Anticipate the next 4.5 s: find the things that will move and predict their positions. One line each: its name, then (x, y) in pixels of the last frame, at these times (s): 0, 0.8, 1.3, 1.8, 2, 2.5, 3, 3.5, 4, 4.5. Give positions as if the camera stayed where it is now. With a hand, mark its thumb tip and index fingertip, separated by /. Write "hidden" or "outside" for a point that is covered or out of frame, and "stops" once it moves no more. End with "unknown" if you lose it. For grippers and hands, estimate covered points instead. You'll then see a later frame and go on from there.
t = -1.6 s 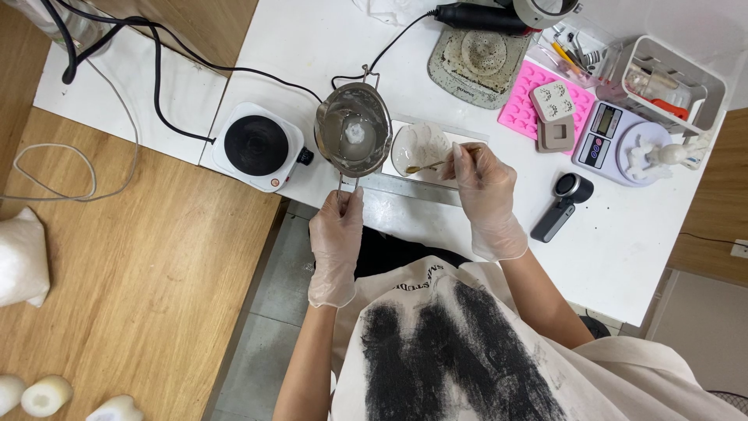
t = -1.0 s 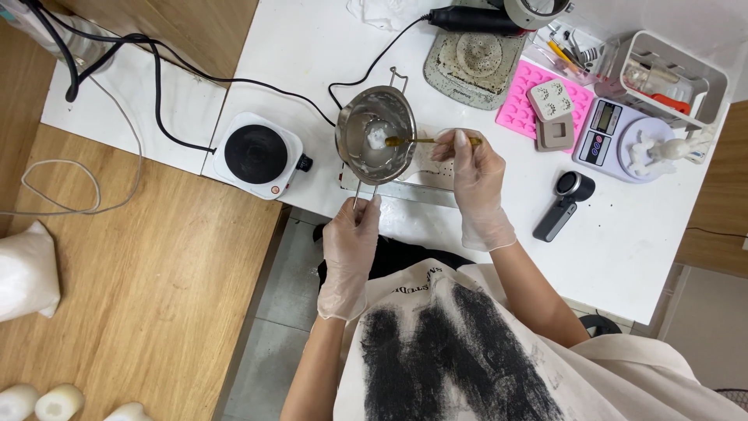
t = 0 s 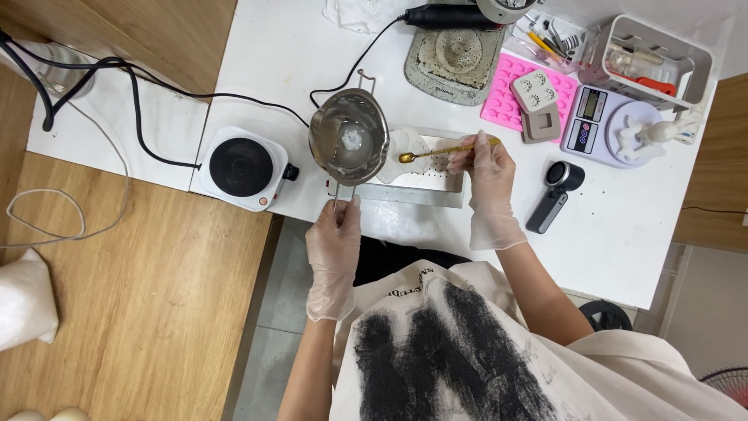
steel melting pot with wire handle: (348, 137) (345, 139) (344, 138) (342, 139) (342, 138) (342, 138) (340, 138) (338, 138) (289, 143) (262, 152)
left hand: (357, 203)/(354, 218) (354, 204)/(350, 219) (352, 204)/(350, 216) (351, 204)/(348, 217) (351, 205)/(347, 217) (351, 204)/(349, 217) (350, 203)/(346, 216) (348, 203)/(346, 217) (312, 202)/(317, 215) (288, 205)/(294, 215)
right hand: (483, 134)/(465, 145) (459, 148)/(450, 156) (455, 152)/(449, 157) (452, 145)/(447, 150) (451, 145)/(446, 150) (449, 144)/(443, 150) (447, 150)/(442, 154) (453, 147)/(449, 151) (454, 152)/(449, 157) (454, 154)/(451, 157)

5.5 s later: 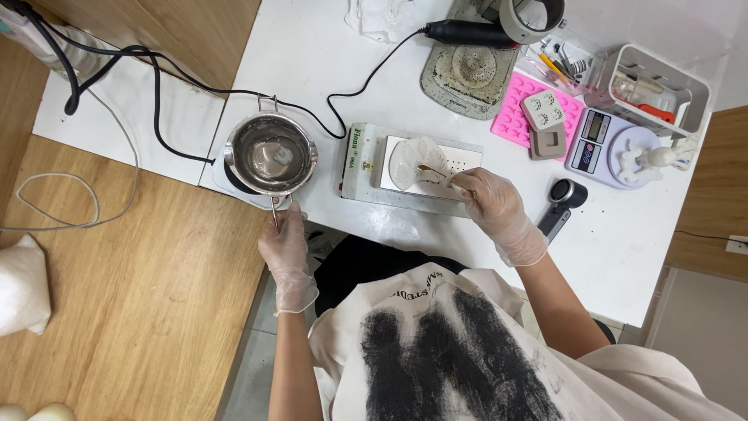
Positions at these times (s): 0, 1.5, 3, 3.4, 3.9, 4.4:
steel melting pot with wire handle: (271, 154) (256, 159) stops
small gold spoon: (443, 175) (277, 168) hidden hidden hidden hidden
left hand: (295, 205)/(300, 212) (299, 211)/(292, 205) outside (631, 148)/(614, 158) (557, 119)/(536, 130) (555, 113)/(540, 117)
right hand: (462, 188)/(456, 180) (308, 196)/(301, 198) (634, 218)/(630, 219) (614, 216)/(613, 223) (616, 216)/(620, 221) (616, 212)/(622, 214)

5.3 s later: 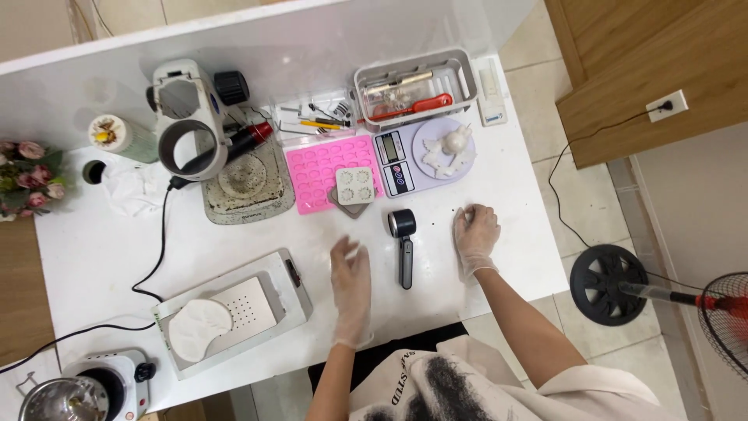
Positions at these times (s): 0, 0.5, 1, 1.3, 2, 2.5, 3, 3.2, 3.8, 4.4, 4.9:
left hand: (363, 246)/(348, 236) (360, 284)/(347, 270) (367, 297)/(350, 280) (370, 300)/(359, 279) (323, 323)/(322, 297) (236, 382)/(238, 357) (236, 379)/(239, 354) (246, 374)/(250, 348) (270, 365)/(275, 342) outside outside
right hand: (461, 211)/(471, 208) (466, 222)/(471, 210) (460, 212)/(461, 206) (477, 217)/(479, 201) (456, 237)/(471, 225) (416, 242)/(438, 223) (395, 253)/(402, 227) (401, 266)/(402, 230) (438, 268)/(428, 261) (381, 220)/(420, 191) (359, 272)/(394, 231)

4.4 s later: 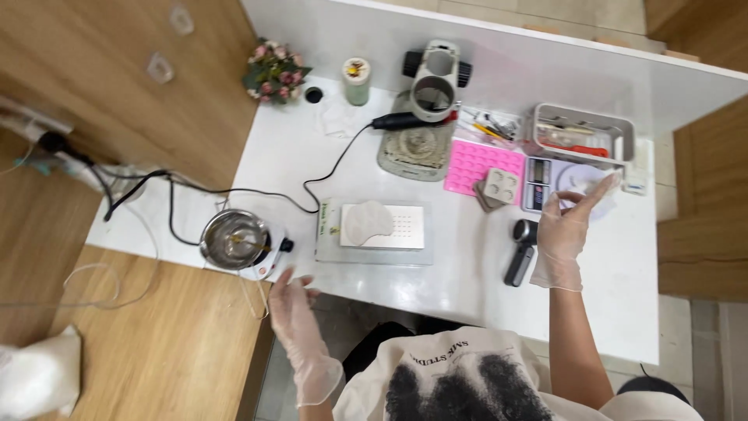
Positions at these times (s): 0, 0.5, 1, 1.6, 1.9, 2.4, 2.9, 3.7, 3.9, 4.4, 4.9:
steel melting pot with wire handle: (235, 240) (235, 240) (235, 240) (235, 240) (235, 240) (235, 240) (235, 240) (261, 215) (296, 202) (371, 196) (377, 199)
small gold spoon: (248, 241) (248, 241) (248, 241) (248, 241) (248, 241) (248, 241) (248, 241) (248, 241) (248, 241) (394, 205) (414, 216)
left hand: (300, 284)/(293, 270) (289, 255)/(263, 243) (383, 237)/(362, 216) (436, 266)/(411, 246) (436, 269)/(414, 249) (348, 289)/(320, 286) unknown
right hand: (552, 201)/(616, 182) (516, 233)/(574, 207) (598, 287)/(652, 281) (609, 252)/(617, 224) (607, 243)/(621, 217) (584, 233)/(600, 210) (430, 257)/(424, 241) (353, 273)/(357, 242) (352, 258)/(380, 214) (419, 218)/(411, 213) (445, 211)/(433, 218)

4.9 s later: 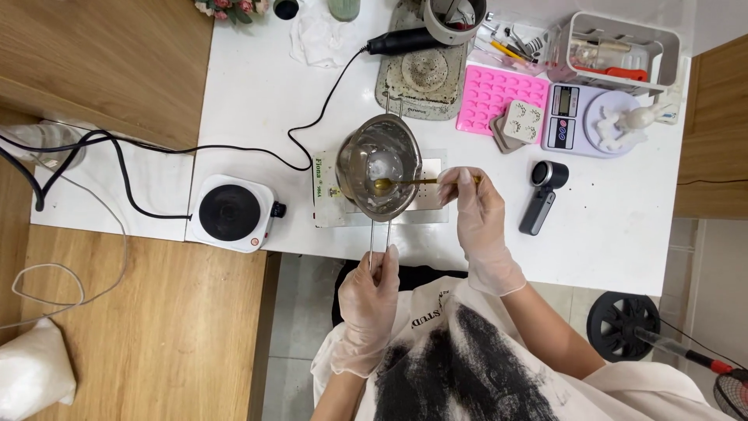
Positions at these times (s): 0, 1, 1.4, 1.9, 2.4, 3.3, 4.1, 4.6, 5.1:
steel melting pot with wire handle: (380, 167) (340, 164) (345, 163) (363, 165) (341, 163) (341, 165) (360, 161) (352, 157) (347, 158)
small gold spoon: (423, 181) (434, 177) (417, 193) (397, 179) (427, 178) (424, 175) (400, 176) (428, 175) (437, 186)
left hand: (393, 252)/(388, 269) (359, 239)/(358, 260) (363, 240)/(359, 261) (375, 243)/(370, 261) (360, 238)/(357, 259) (359, 239)/(356, 260) (372, 238)/(367, 258) (366, 234)/(361, 254) (363, 232)/(360, 255)
right hand: (464, 175)/(446, 182) (480, 162)/(464, 173) (450, 196)/(453, 197) (436, 165)/(424, 174) (474, 160)/(458, 170) (462, 161)/(448, 170) (437, 163)/(426, 173) (474, 157)/(460, 166) (476, 172)/(464, 180)

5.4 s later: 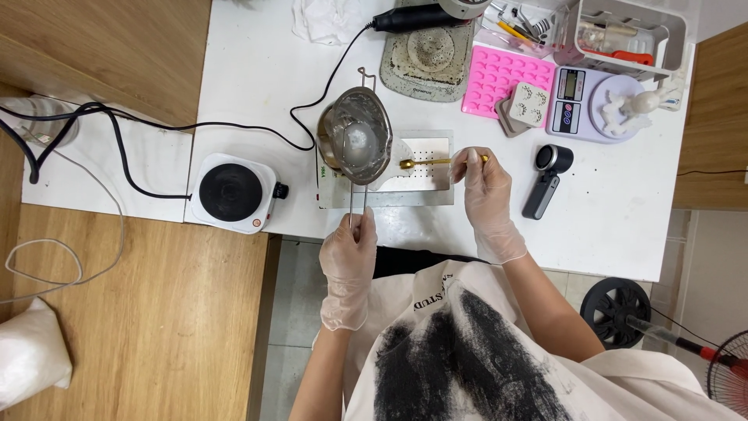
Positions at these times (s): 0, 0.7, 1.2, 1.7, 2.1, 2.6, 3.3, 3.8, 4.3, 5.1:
steel melting pot with wire handle: (355, 136) (359, 136) (370, 134) (351, 132) (345, 131) (347, 133) (349, 134) (346, 135) (344, 134) (337, 137)
small gold spoon: (442, 161) (441, 160) (414, 148) (437, 147) (450, 154) (439, 140) (432, 147) (441, 141) (439, 149) (437, 156)
right hand: (471, 154)/(458, 164) (461, 160)/(460, 166) (446, 140)/(433, 150) (478, 135)/(463, 143) (485, 147)/(473, 153) (471, 133)/(458, 143) (460, 140)/(450, 151) (466, 136)/(458, 146) (461, 144)/(456, 153) (461, 152)/(458, 156)

